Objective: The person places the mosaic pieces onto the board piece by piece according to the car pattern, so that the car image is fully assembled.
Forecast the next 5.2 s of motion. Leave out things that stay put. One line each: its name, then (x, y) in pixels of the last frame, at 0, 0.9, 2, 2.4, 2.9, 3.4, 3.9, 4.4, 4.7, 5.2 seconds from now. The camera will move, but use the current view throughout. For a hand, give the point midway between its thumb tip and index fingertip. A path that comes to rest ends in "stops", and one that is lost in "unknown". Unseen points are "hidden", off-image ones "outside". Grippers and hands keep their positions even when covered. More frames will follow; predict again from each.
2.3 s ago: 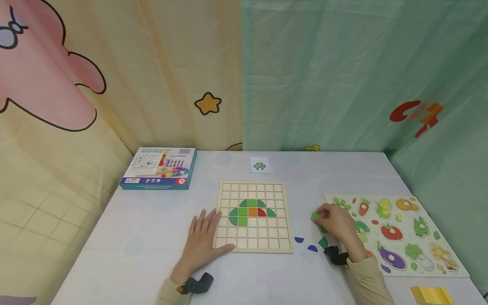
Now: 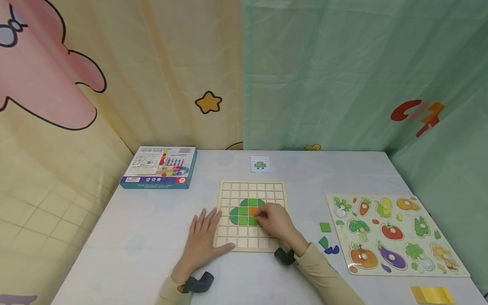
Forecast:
light green square tile: (325, 227) (325, 227) (325, 227) (325, 226) (320, 223) (316, 223) (290, 220) (263, 221) stops
right hand: (253, 219) (256, 222) (324, 227) (323, 228) (318, 227) (315, 226) (288, 223) (264, 223) stops

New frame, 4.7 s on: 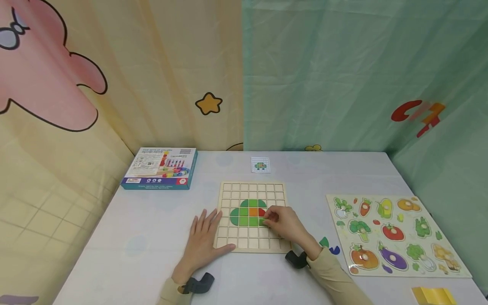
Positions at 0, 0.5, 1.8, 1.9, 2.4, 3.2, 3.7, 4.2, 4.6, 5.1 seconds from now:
dark green quarter-circle tile: (324, 241) (324, 241) hidden hidden (324, 244) (320, 236) (319, 235) (314, 228) (298, 222) (276, 222)
right hand: (263, 223) (263, 222) (287, 220) (295, 220) (318, 236) (317, 239) (315, 238) (311, 230) (296, 225) (277, 222)

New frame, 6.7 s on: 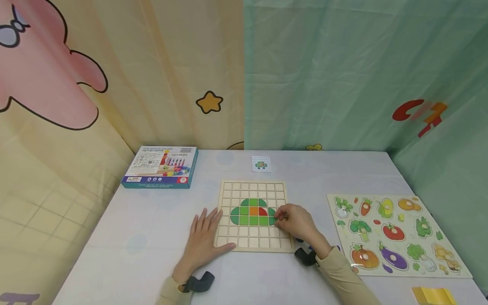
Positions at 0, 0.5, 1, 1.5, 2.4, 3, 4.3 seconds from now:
blue semicircle tile: (299, 240) (299, 240) (299, 240) (300, 239) (301, 234) (301, 230) (256, 226)
right hand: (274, 224) (282, 223) (306, 227) (300, 241) (300, 237) (296, 233) (252, 231)

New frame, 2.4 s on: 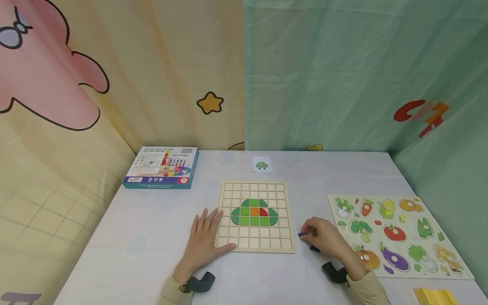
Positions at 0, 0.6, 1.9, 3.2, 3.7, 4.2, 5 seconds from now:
blue semicircle tile: (302, 235) (302, 230) (257, 227) (244, 230) stops
right hand: (301, 238) (297, 233) (252, 232) (241, 234) (244, 233) (250, 232) (306, 239)

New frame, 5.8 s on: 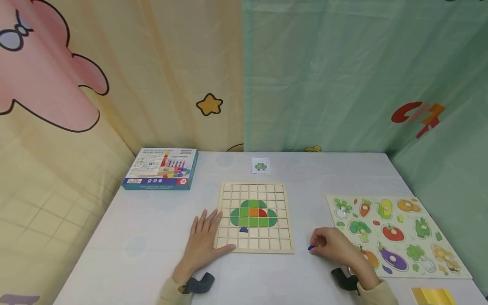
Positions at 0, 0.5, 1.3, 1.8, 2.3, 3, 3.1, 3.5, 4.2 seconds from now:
blue semicircle tile: (312, 247) (301, 243) (263, 235) (249, 231) (243, 233) stops
right hand: (311, 251) (298, 247) (262, 240) (248, 236) (242, 237) (242, 236) (242, 235) (245, 236) (301, 237)

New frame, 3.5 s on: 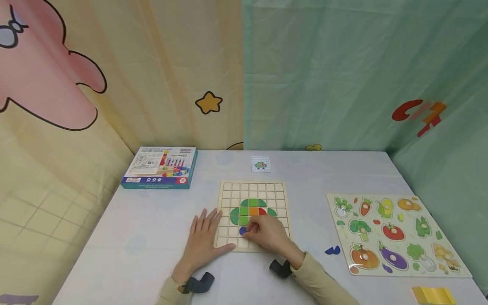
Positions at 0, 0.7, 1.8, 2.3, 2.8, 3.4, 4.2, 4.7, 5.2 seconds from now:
blue semicircle tile: (329, 251) hidden (327, 247) (323, 247) (321, 248) (308, 246) (271, 228) (263, 230) (263, 228)
right hand: (245, 236) (301, 237) (326, 253) (322, 252) (319, 253) (306, 248) (269, 232) (262, 233) (263, 232)

